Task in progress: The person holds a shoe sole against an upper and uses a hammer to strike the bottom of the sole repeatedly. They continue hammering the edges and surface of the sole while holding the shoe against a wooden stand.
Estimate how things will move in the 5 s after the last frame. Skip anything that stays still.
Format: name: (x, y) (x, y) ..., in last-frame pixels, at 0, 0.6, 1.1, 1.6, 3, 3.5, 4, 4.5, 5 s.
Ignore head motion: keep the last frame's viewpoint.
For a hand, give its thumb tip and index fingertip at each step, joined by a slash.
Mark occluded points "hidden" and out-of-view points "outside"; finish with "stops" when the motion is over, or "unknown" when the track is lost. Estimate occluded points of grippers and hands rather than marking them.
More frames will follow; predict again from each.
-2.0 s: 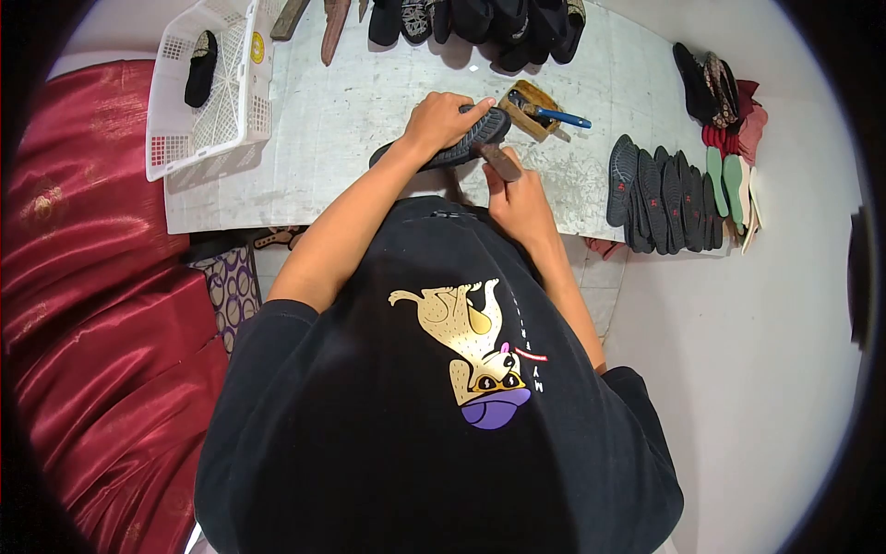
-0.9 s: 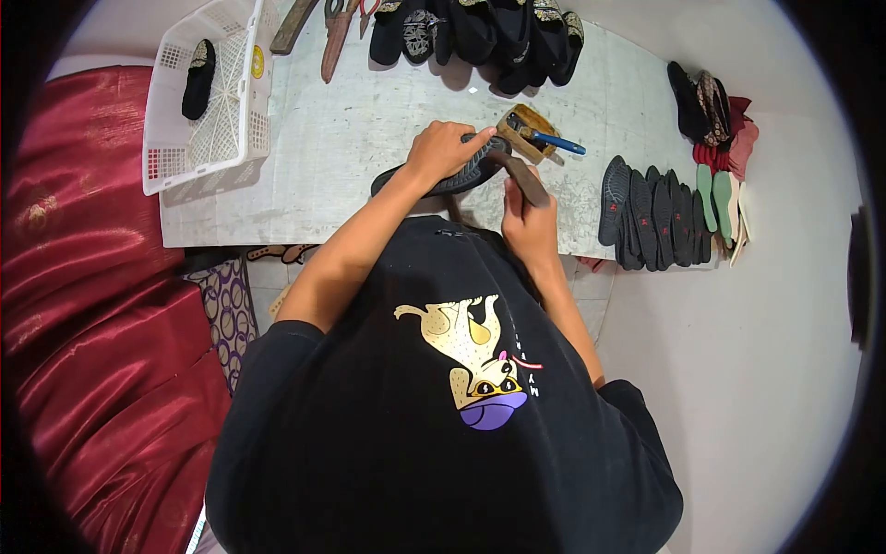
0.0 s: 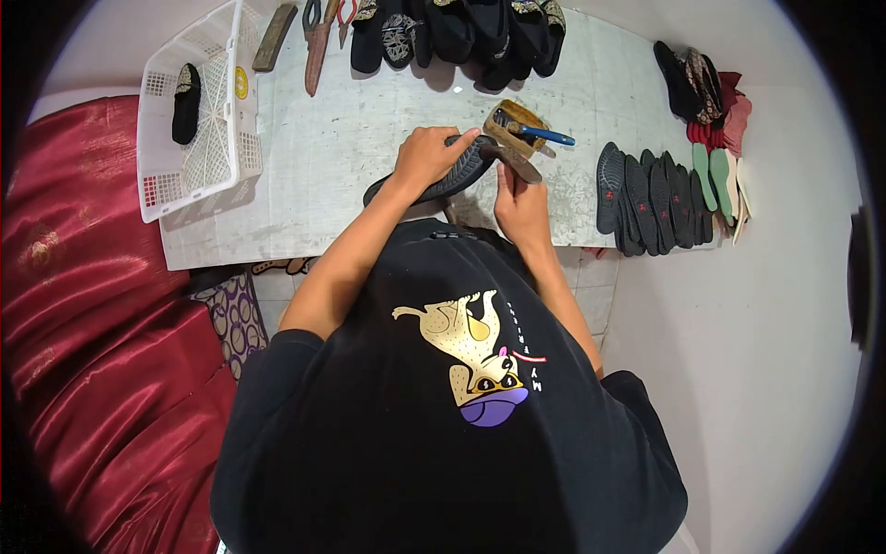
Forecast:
black shoe with ridged rubber sole: (440, 177) (434, 175) (430, 174) (443, 162) (451, 163) (450, 157) (433, 165) stops
cobbler's hammer: (515, 162) (516, 166) (508, 172) (497, 187) (493, 193) (493, 192) (483, 187) (481, 181) (485, 177)
left hand: (478, 134)/(458, 144) (438, 196)/(452, 152) (396, 205)/(428, 159) (407, 194)/(443, 146) (411, 195)/(406, 161) (419, 195)/(408, 162) (395, 205)/(383, 173) (401, 209)/(386, 153) (466, 182)/(460, 128)
right hand: (502, 167)/(500, 161) (502, 167)/(499, 159) (494, 175)/(493, 170) (486, 191)/(485, 180) (480, 200)/(482, 190) (478, 197)/(480, 182) (468, 197)/(468, 185) (470, 192)/(473, 182) (474, 188)/(473, 181)

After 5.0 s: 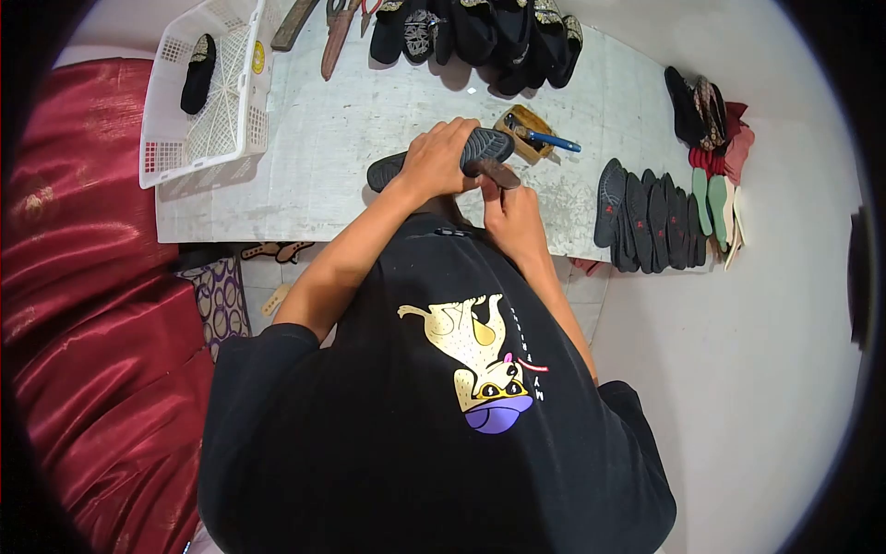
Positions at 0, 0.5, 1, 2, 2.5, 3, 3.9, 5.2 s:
cobbler's hammer: (497, 175) (510, 177) (530, 154) (524, 135) (500, 136) (504, 138) (495, 142) (486, 144)
left hand: (475, 180)/(475, 126) (472, 175)/(475, 126) (473, 173)/(473, 124) (491, 168)/(463, 128) (484, 168)/(458, 125) (477, 176)/(457, 126) (477, 174)/(455, 129) (474, 184)/(450, 129)
right hand: (485, 184)/(485, 177) (498, 181)/(496, 172) (517, 155)/(512, 145) (507, 140)/(505, 139) (489, 139)/(485, 132) (488, 138)/(483, 133) (482, 152)/(482, 143) (472, 157)/(478, 155)

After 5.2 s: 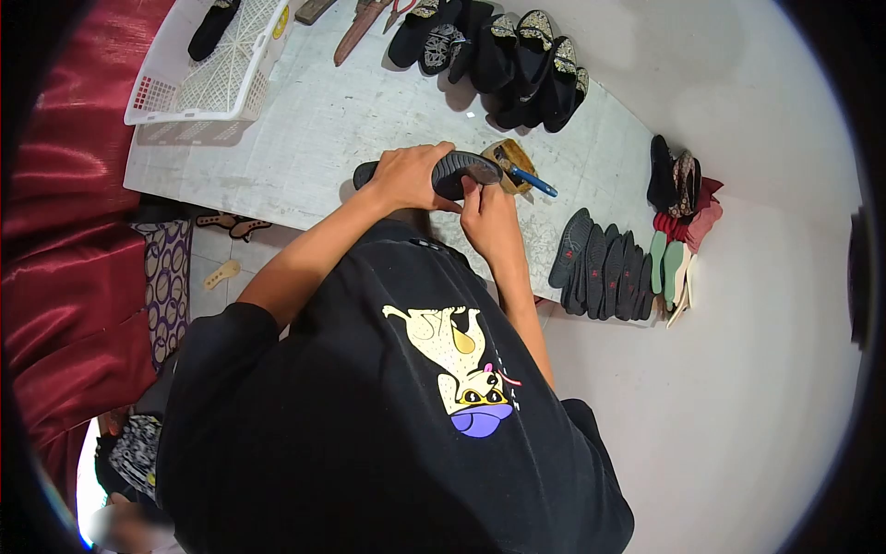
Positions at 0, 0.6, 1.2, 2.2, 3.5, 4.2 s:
left hand: (459, 208)/(449, 150) (458, 203)/(455, 150) (458, 206)/(457, 151) (459, 205)/(461, 156) (452, 202)/(448, 159) (441, 194)/(441, 160)
right hand: (468, 183)/(472, 182) (474, 203)/(473, 194) (481, 195)/(480, 188) (477, 197)/(476, 190) (472, 199)/(477, 191) (472, 179)/(478, 174)

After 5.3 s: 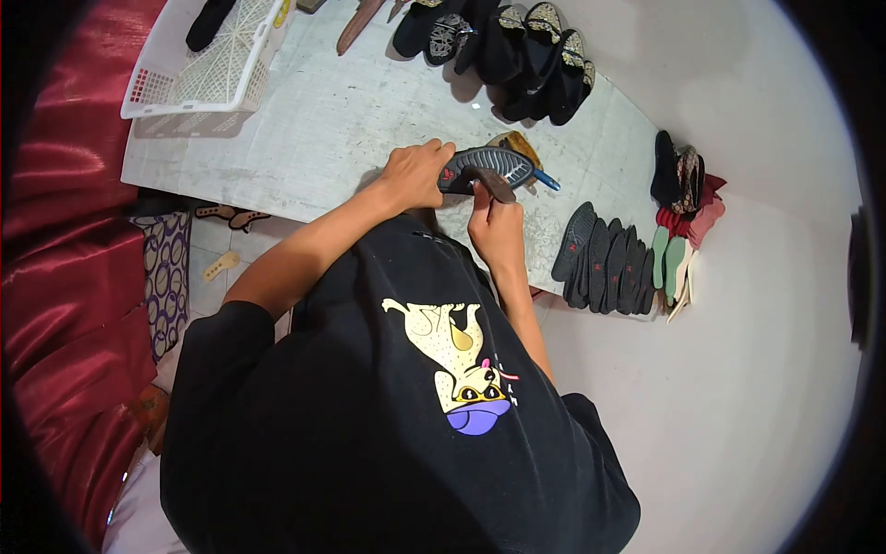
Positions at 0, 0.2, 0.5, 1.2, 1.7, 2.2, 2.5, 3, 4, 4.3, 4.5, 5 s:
black shoe with ridged rubber sole: (460, 170) (459, 171) (458, 169) (456, 171) (459, 171) (463, 172) (464, 171) (468, 171) (472, 170) (477, 170) stops
cobbler's hammer: (494, 186) (486, 198) (485, 190) (469, 205) (472, 204) (478, 175) (472, 174) (476, 175) (474, 198) (469, 205) (471, 204) (474, 178)
right hand: (478, 186)/(476, 175) (474, 199)/(474, 183) (465, 188)/(471, 180) (450, 201)/(462, 202) (454, 199)/(458, 191) (461, 171)/(458, 161) (457, 174)/(457, 168) (453, 179)/(453, 172) (460, 197)/(459, 191) (452, 210)/(458, 200) (451, 202)/(455, 193) (456, 183)/(459, 171)

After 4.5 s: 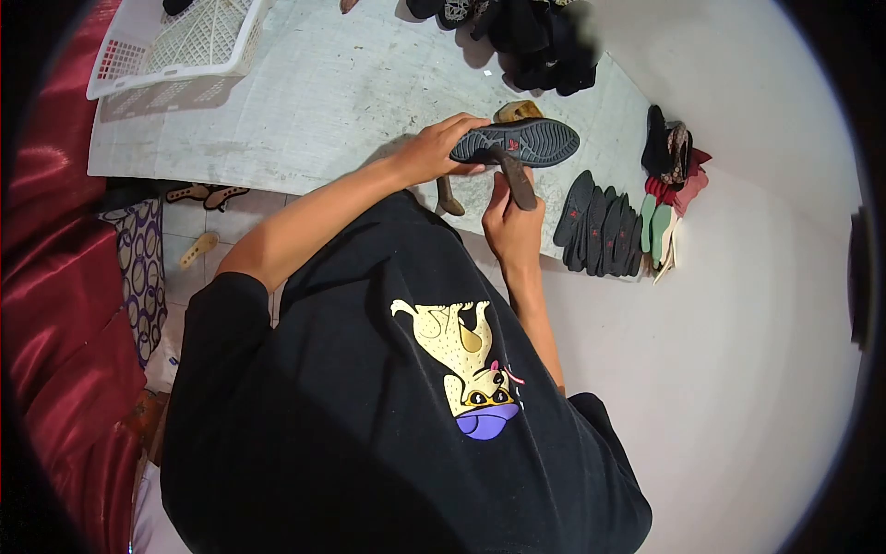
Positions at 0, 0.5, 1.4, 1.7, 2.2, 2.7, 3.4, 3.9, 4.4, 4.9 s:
cobbler's hammer: (516, 180) (516, 153) (507, 169) (492, 175) (481, 162) (486, 157) (496, 151) (504, 146) (504, 159) (510, 157)
right hand: (496, 177)/(499, 168) (498, 157)/(499, 144) (486, 171)/(497, 172) (478, 178)/(487, 173) (466, 168)/(480, 165) (464, 165)/(479, 162) (486, 152)/(485, 145) (486, 154)/(492, 147) (484, 158)/(489, 156) (498, 160)/(500, 152)

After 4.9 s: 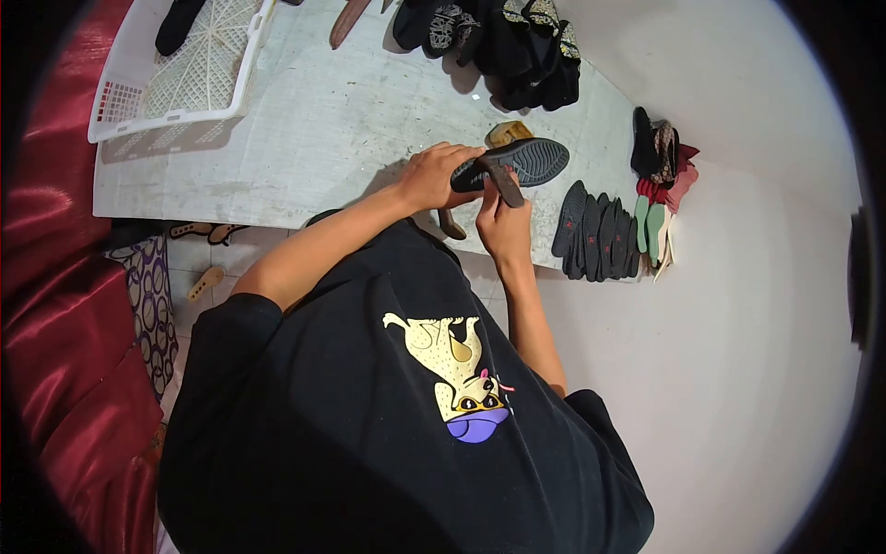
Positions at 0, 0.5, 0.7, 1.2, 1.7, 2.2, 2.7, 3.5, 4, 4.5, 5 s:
black shoe with ridged rubber sole: (509, 165) (506, 168) (502, 167) (493, 168) (489, 164) (491, 166) (496, 168) (481, 168) (490, 165) (486, 157) (478, 160)
cobbler's hammer: (504, 183) (511, 199) (508, 192) (509, 198) (502, 177) (498, 190) (509, 199) (495, 205) (492, 187) (497, 168) (497, 194)
left hand: (478, 191)/(483, 149) (478, 197)/(475, 150) (471, 196)/(470, 150) (456, 197)/(458, 151) (459, 189)/(469, 138) (477, 183)/(498, 143) (494, 194)/(499, 147) (479, 198)/(479, 149) (490, 169)/(496, 137) (475, 172)/(476, 146) (477, 183)/(469, 146)
right hand: (492, 187)/(494, 178) (494, 199)/(493, 187) (495, 195)/(497, 185) (489, 199)/(496, 192) (489, 185)/(499, 182) (491, 200)/(503, 189) (507, 210)/(511, 198) (493, 218)/(504, 204) (492, 201)/(504, 191) (499, 185)/(508, 171) (499, 210)/(510, 193)

